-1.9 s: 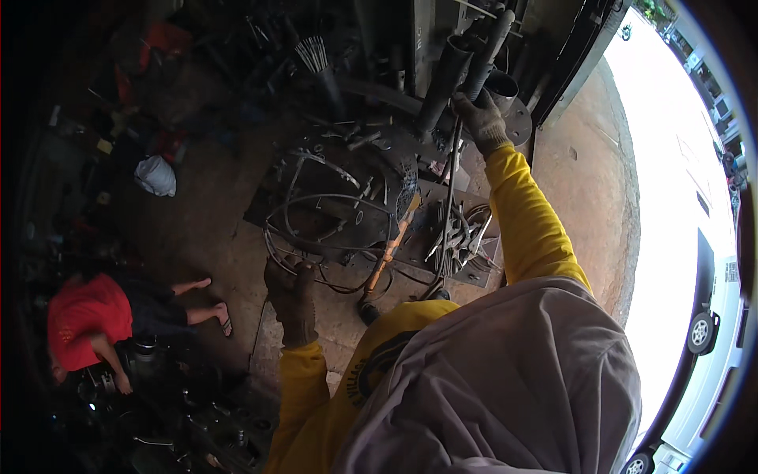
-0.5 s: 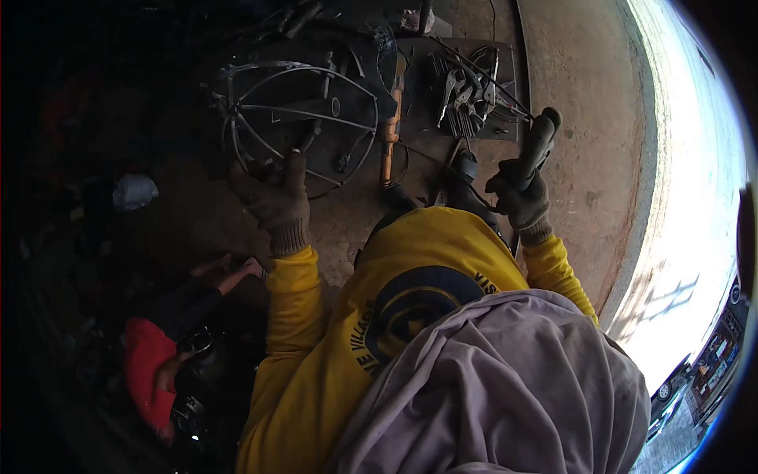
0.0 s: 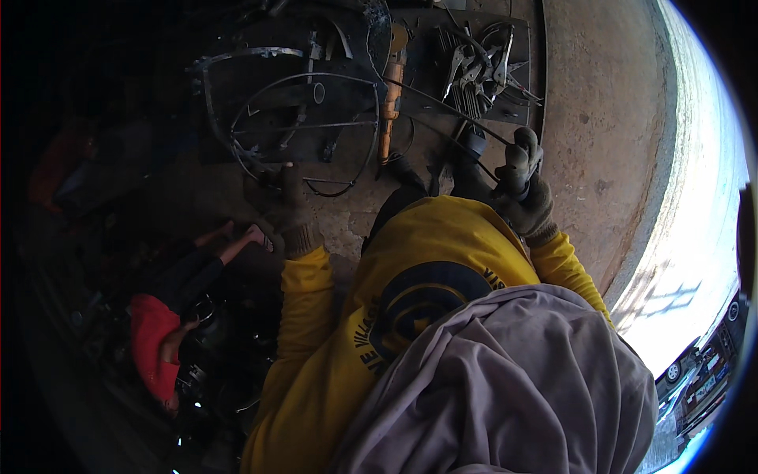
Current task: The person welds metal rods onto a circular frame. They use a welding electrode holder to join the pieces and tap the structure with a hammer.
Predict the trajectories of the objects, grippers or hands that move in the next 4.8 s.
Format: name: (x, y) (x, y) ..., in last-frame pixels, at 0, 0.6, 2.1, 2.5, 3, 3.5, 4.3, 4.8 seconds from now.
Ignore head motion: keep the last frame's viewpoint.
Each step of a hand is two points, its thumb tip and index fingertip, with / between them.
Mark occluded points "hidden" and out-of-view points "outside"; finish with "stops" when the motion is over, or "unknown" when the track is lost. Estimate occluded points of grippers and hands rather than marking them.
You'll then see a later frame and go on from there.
welding electrode holder: (521, 164) (508, 163) (503, 157) (502, 155) (518, 150) (504, 151) stops
left hand: (294, 165)/(265, 160) (296, 172)/(266, 163) (299, 171)/(278, 174) (302, 172)/(279, 175) (303, 171)/(288, 162) (293, 177)/(270, 169) (297, 171)/(283, 174) (293, 178)/(278, 170)
right hand: (501, 196)/(503, 169) (495, 190)/(495, 165) (489, 187)/(476, 147) (488, 181)/(475, 139) (496, 179)/(498, 145) (488, 186)/(491, 162) (485, 185)/(489, 158) (487, 188)/(489, 167)

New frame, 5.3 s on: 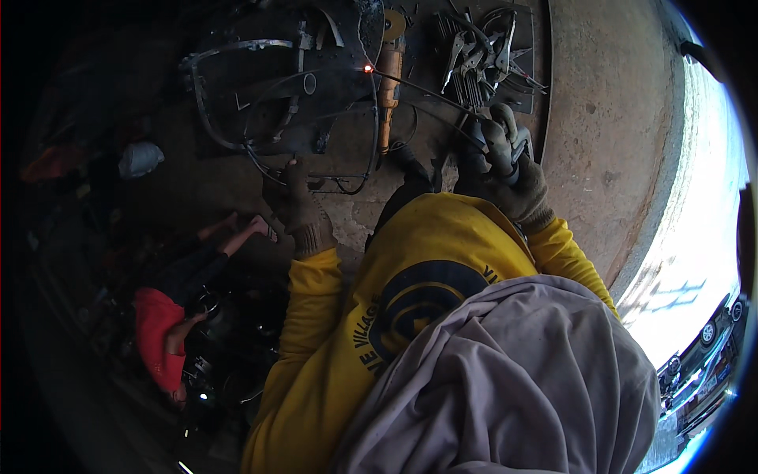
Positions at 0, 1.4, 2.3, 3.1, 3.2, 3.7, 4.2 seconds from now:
dome-shaped metal rod frame: (310, 128) (311, 126) (293, 115) (278, 98) stops
welding electrode holder: (502, 143) (513, 135) (523, 151) (511, 138) (503, 131) (497, 126) (490, 125)
left hand: (296, 176)/(282, 162) (299, 164)/(288, 160) (296, 160)/(265, 166) (306, 136)/(233, 148) (305, 133)/(231, 147) (311, 137)/(226, 148) (304, 132)/(231, 137)

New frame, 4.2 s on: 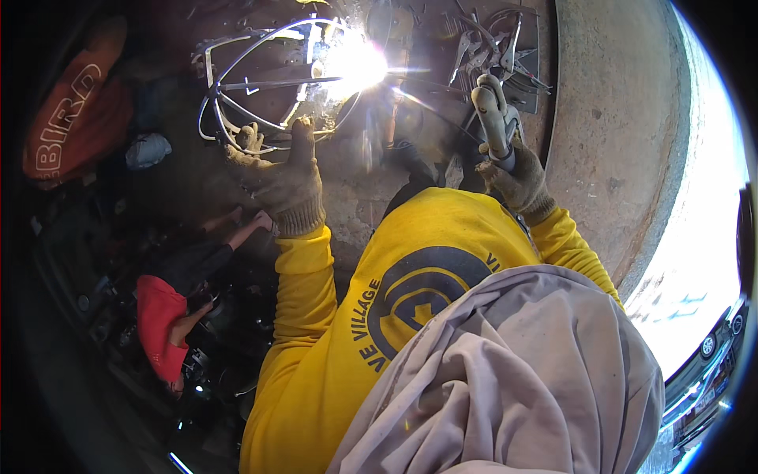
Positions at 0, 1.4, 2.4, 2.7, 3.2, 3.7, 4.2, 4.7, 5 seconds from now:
dome-shaped metal rod frame: (285, 87) (286, 84) (286, 83) (286, 82) (306, 126) (336, 112) (355, 112) stops
welding electrode holder: (495, 121) (507, 125) (489, 127) (511, 131) (533, 116) (519, 93) (530, 93) (526, 98) (522, 101)
left hand: (312, 119)/(240, 118) (305, 119)/(247, 129) (304, 121)/(237, 132) (311, 122)/(243, 138) (312, 158)/(291, 178) (352, 147)/(338, 153) (374, 147)/(364, 150) (390, 148)/(363, 149) (372, 146)/(368, 149)
right hand: (485, 171)/(484, 150) (494, 174)/(495, 147) (486, 169)/(488, 144) (493, 176)/(496, 147) (522, 156)/(519, 131) (516, 143)/(514, 115) (522, 140)/(521, 116) (522, 142)/(524, 120) (521, 145)/(517, 107)

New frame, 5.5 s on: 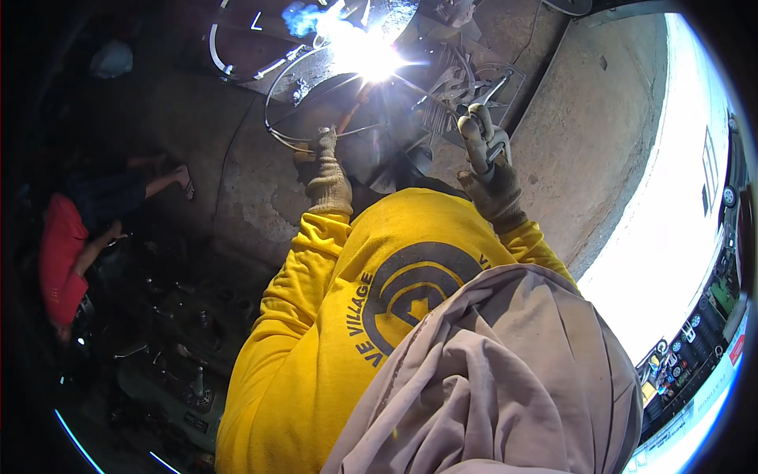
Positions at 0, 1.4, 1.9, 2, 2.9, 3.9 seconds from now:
left hand: (331, 144)/(324, 135) (337, 141)/(325, 148) (325, 136)/(320, 144) (323, 137)/(316, 150) (332, 143)/(323, 150) (325, 150)/(319, 139)

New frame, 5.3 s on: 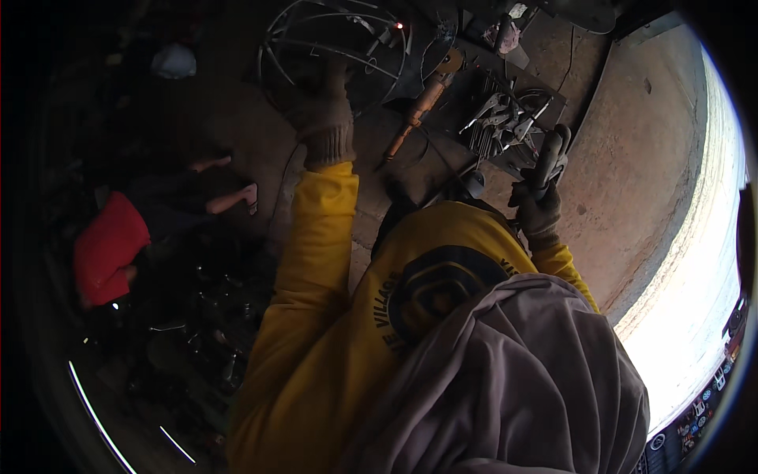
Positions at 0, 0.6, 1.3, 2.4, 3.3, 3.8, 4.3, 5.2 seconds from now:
dome-shaped metal rod frame: (335, 55) (342, 55) (337, 82) (364, 71) (359, 63) (354, 67) stops
welding electrode holder: (547, 161) (559, 160) (539, 179) (524, 167) (519, 163) (518, 161) (519, 163) (528, 164)
left hand: (345, 54)/(288, 54) (315, 68)/(269, 72) (330, 125)/(294, 128) (361, 103)/(314, 87) (346, 101)/(294, 79) (343, 105)/(284, 84) (347, 109)/(283, 100) (344, 110)/(309, 95)
right hand: (521, 186)/(523, 172) (525, 181)/(530, 169) (506, 199)/(513, 184) (504, 198)/(513, 178) (500, 203)/(508, 176) (502, 202)/(510, 176) stops

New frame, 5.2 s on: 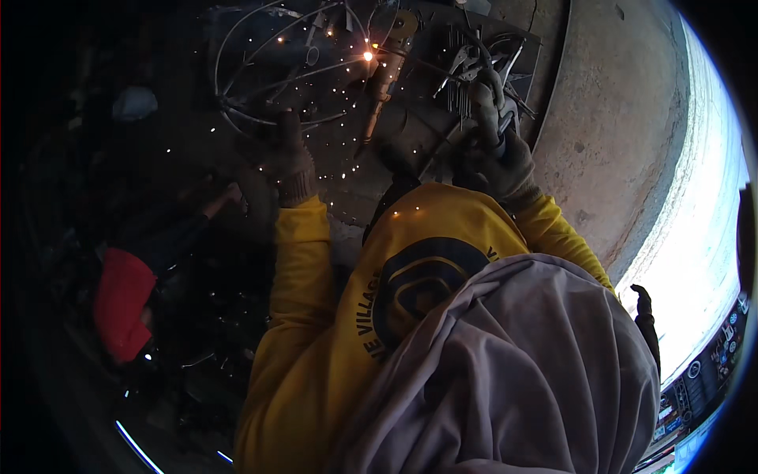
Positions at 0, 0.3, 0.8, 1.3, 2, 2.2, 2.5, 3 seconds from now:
welding electrode holder: (489, 111) (480, 113) (472, 116) (466, 116) (467, 116) (475, 112) (478, 113) (471, 113)
left hand: (295, 110)/(259, 107) (287, 112)/(269, 102) (292, 106)/(246, 113) (294, 105)/(248, 119) (296, 111)/(249, 132) (289, 106)/(249, 118) (288, 106)/(243, 96) (296, 106)/(246, 110)
right hand: (474, 154)/(479, 130) (469, 157)/(475, 128) (462, 159)/(469, 133) (459, 157)/(465, 131) (458, 153)/(465, 129) (458, 158)/(463, 130) (468, 153)/(476, 123) (465, 152)/(467, 134)

